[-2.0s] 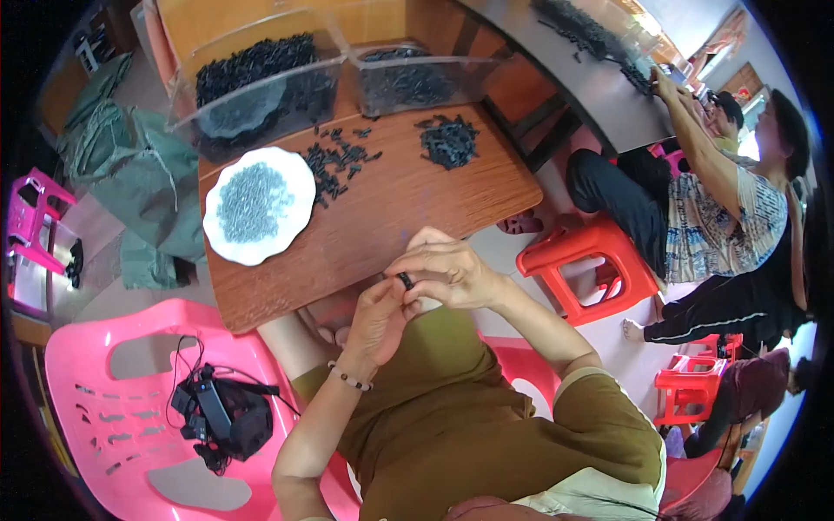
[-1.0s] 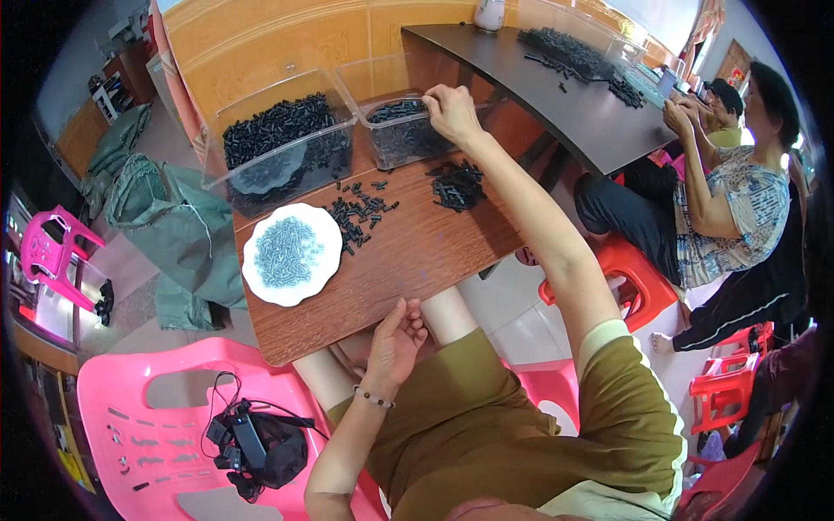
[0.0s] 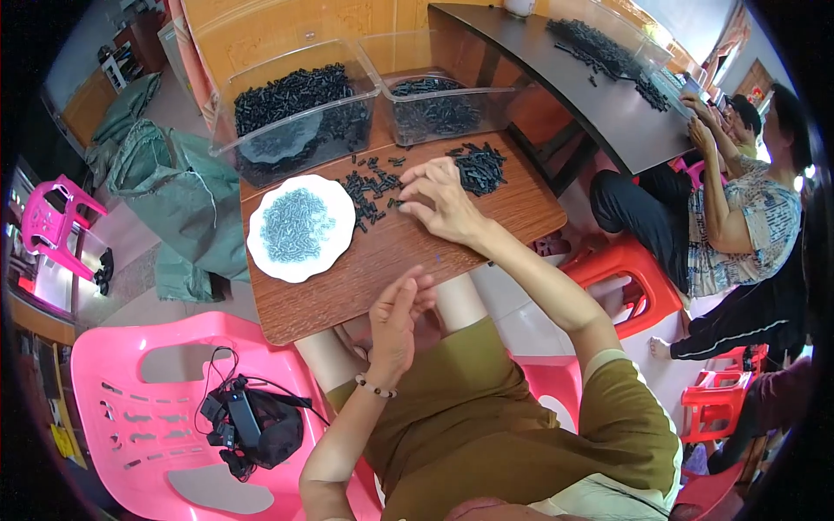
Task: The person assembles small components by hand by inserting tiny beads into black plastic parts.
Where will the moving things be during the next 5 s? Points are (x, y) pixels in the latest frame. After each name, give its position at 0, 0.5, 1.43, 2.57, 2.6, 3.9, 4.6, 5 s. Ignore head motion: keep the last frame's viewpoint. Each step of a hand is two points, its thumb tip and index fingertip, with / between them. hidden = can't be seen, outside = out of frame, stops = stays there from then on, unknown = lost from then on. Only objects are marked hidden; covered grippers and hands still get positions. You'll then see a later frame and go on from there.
black plastic tube part: (397, 203) (401, 273) (399, 278) (407, 279) (407, 280) (394, 279) stops
tiny metal spring: hidden hidden hidden (323, 224) (323, 224) (392, 275) stops
left hand: (412, 284)/(424, 272) (403, 284)/(400, 263) (388, 278)/(398, 267) (397, 280)/(406, 267) (397, 280)/(406, 267) (381, 279)/(398, 276) (385, 275)/(395, 270) (380, 275)/(392, 271)
right hand: (408, 211)/(410, 201) (417, 277)/(414, 267) (388, 227)/(382, 218) (333, 218)/(328, 217) (333, 217)/(328, 217) (408, 281)/(404, 271) (400, 273)/(396, 266) (399, 267)/(397, 267)

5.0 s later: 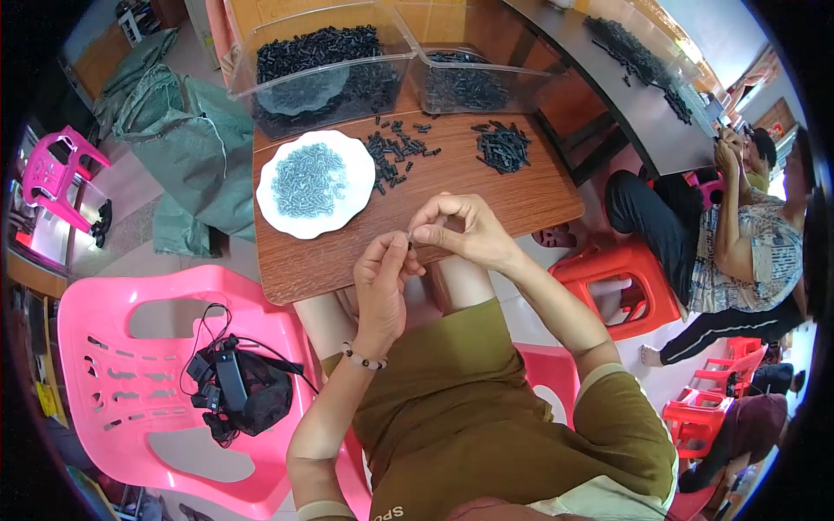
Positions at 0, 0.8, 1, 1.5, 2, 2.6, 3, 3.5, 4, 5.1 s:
black plastic tube part: (410, 244) (411, 247) (412, 246) hidden hidden hidden hidden (409, 246) (417, 249) (432, 253)
tiny metal spring: (409, 236) (410, 239) (411, 238) (411, 226) (402, 236) (379, 228) (373, 225) hidden hidden hidden
left hand: (397, 239)/(410, 237) (402, 237)/(416, 245) (402, 237)/(419, 242) (406, 238)/(411, 234) (403, 241)/(403, 243) (373, 233)/(384, 235) (371, 232)/(380, 235) (399, 240)/(408, 245) (401, 244)/(422, 252) (418, 248)/(433, 249)
right hand: (420, 233)/(417, 233) (419, 237)/(419, 236) (417, 235)/(417, 233) (415, 218)/(416, 224) (412, 232)/(416, 236) (387, 224)/(386, 226) (359, 172)/(357, 173) (413, 233)/(412, 236) (437, 248)/(435, 243) (447, 258)/(446, 244)

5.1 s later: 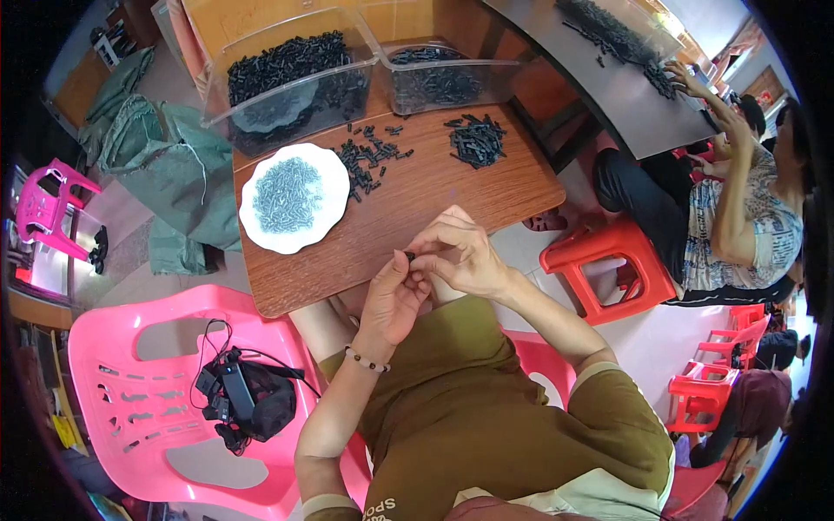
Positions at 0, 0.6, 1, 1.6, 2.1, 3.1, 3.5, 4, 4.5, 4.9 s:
black plastic tube part: (409, 257) (438, 250) (431, 262) (400, 277) (400, 272) (409, 249) (409, 243) (397, 254) (399, 254) (394, 238)
left hand: (396, 253)/(411, 252) (422, 250)/(442, 243) (422, 264)/(437, 263) (387, 277)/(400, 272) (389, 270)/(401, 267) (396, 249)/(411, 244) (397, 244)/(412, 241) (387, 253)/(401, 250) (387, 251)/(402, 249) (384, 237)/(398, 235)
right hand: (423, 261)/(421, 248) (453, 258)/(452, 245) (444, 269)/(445, 258) (410, 159)/(409, 151) (398, 166)/(398, 160) (433, 247)/(428, 236) (439, 173)/(437, 168) (387, 139)/(388, 139) (385, 158)/(386, 157) (409, 158)/(408, 153)

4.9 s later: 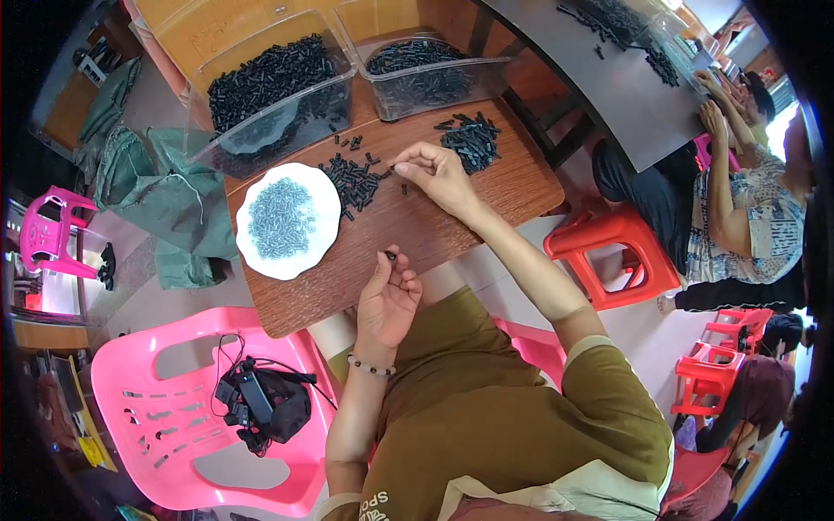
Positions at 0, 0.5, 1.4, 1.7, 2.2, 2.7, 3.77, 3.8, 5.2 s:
black plastic tube part: (390, 255) (395, 253) (425, 254) (428, 255) (431, 261) (432, 265) (438, 264) (438, 264) (453, 284)
small black plastic insert: (390, 171) (414, 213) (436, 258) (438, 262) (441, 268) (439, 272) (445, 270) (445, 270) (460, 289)
left hand: (379, 255)/(393, 252) (382, 255)/(397, 249) (410, 258)/(425, 248) (416, 257)/(429, 249) (423, 262)/(435, 256) (423, 265)/(436, 258) (424, 266)/(436, 260) (424, 266)/(436, 260) (442, 287)/(451, 283)
right hand: (401, 169)/(399, 163) (423, 219)/(421, 209) (440, 268)/(445, 260) (442, 268)/(449, 262) (446, 274)/(453, 269) (446, 275)/(451, 271) (451, 276)/(454, 269) (451, 276)/(454, 270) (461, 305)/(442, 269)

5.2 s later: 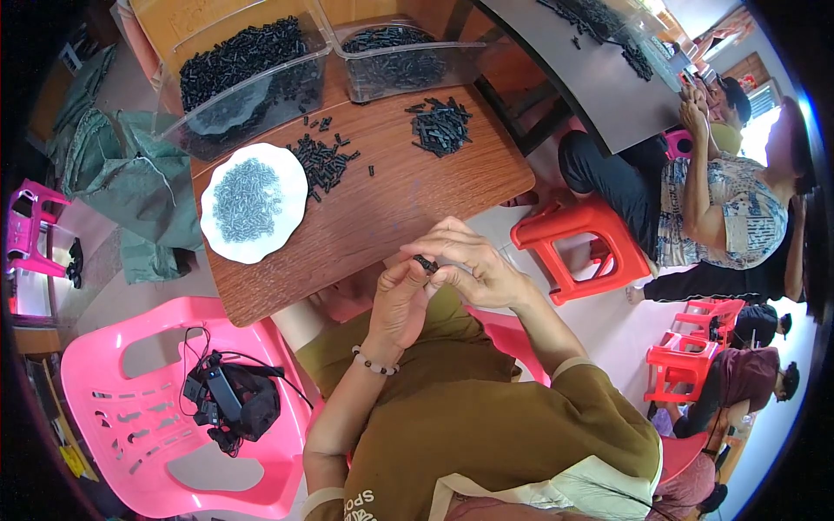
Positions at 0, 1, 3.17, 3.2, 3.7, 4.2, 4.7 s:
black plastic tube part: hidden hidden hidden hidden (328, 176) (341, 165) (382, 225)
left hand: (413, 267)/(422, 263) (420, 271)/(429, 264) (377, 245)/(394, 240) (377, 245)/(394, 240) (377, 247)/(394, 242) (359, 241)/(372, 229) (377, 236)/(377, 217)
right hand: (434, 283)/(413, 247) (435, 280)/(420, 255) (348, 165)/(346, 159) (344, 167)/(343, 161) (334, 173)/(340, 170) (354, 174)/(356, 170) (397, 230)/(395, 219)

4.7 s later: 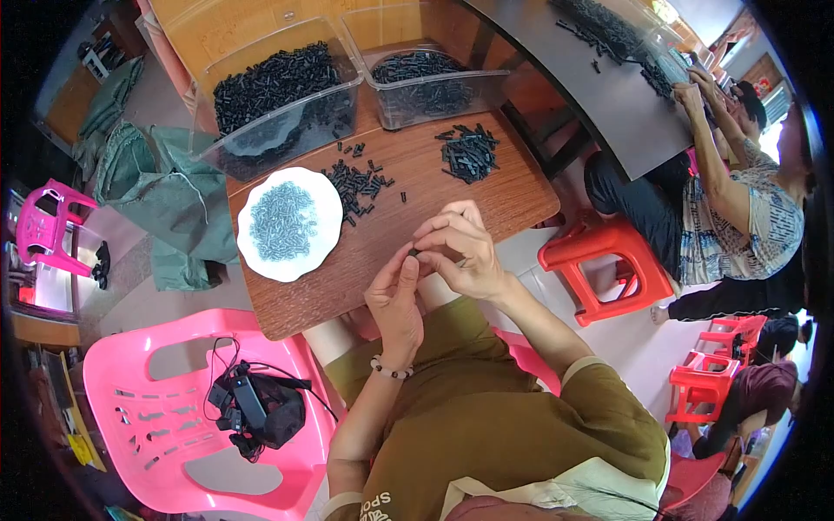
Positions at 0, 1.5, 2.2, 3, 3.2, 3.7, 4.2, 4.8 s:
black plastic tube part: (413, 251) (405, 290) (390, 287) hidden hidden hidden (334, 245) (403, 248)
tiny metal spring: hidden hidden (311, 230) (350, 242) (319, 227) (322, 230) (324, 234) hidden
left hand: (409, 262)/(409, 244) (394, 286)/(405, 277) (380, 286)/(392, 277) (346, 250)/(343, 237) (321, 236)/(319, 225) (291, 228)/(295, 227) (320, 234)/(326, 229) (390, 249)/(399, 239)
right hand: (427, 256)/(426, 246) (332, 224)/(334, 224) (318, 230)/(323, 228) (356, 245)/(355, 253) (326, 232)/(326, 241) (303, 215)/(305, 216) (334, 231)/(334, 223) (421, 247)/(420, 242)

